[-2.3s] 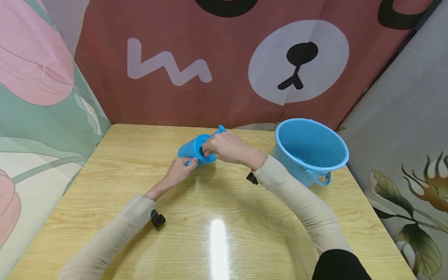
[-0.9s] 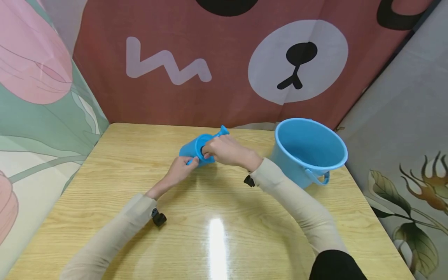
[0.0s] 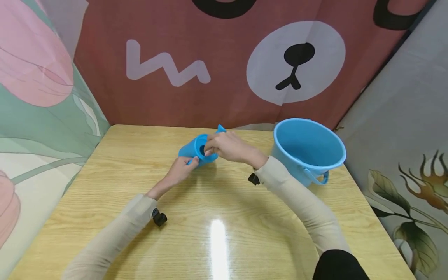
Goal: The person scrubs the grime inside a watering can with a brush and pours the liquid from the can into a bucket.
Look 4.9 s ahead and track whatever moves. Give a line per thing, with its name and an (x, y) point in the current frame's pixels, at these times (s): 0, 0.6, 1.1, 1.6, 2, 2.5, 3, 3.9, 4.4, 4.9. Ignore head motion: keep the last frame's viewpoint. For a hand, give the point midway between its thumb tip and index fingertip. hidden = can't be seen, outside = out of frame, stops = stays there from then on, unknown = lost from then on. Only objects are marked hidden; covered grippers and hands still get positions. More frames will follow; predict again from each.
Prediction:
right hand: (209, 155) (210, 143) (213, 142) (213, 139) (213, 140) (211, 142) (212, 142) (211, 144) stops

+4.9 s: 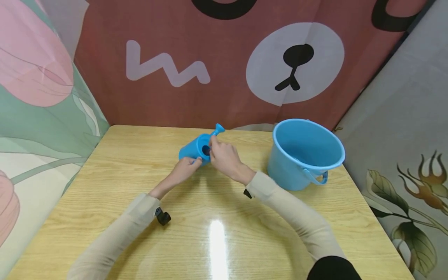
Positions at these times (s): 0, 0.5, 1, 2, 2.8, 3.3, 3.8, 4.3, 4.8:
right hand: (212, 146) (213, 147) (213, 149) (211, 145) (211, 146) (211, 146) (211, 145) (217, 145) (223, 144)

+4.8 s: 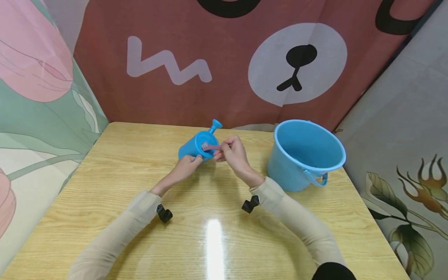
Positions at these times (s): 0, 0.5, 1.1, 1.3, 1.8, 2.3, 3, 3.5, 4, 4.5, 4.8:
right hand: (224, 143) (216, 141) (216, 138) (210, 140) (215, 138) (210, 143) (210, 145) (209, 149) (214, 149) (216, 152) (215, 153)

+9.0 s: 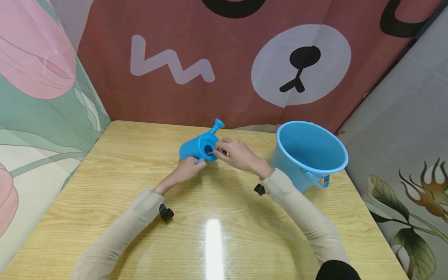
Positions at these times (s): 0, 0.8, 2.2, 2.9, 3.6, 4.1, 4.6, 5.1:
pink brush: (212, 152) (213, 152) (213, 150) (215, 149) (218, 150) (220, 150) (222, 150) (227, 148)
right hand: (217, 155) (219, 151) (223, 156) (225, 154) (229, 156) (230, 155) (233, 155) (239, 154)

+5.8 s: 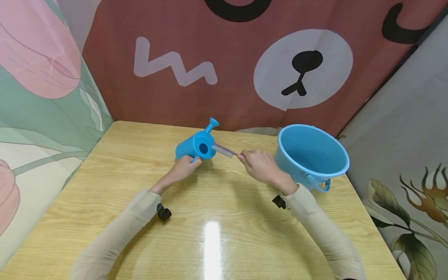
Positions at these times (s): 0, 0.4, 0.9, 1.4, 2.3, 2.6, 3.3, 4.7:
pink brush: (230, 153) (234, 152) (237, 157) (240, 156) (243, 158) (241, 159) (241, 161) (247, 164)
right hand: (244, 161) (246, 162) (246, 163) (247, 163) (246, 166) (246, 170) (247, 171) (249, 179)

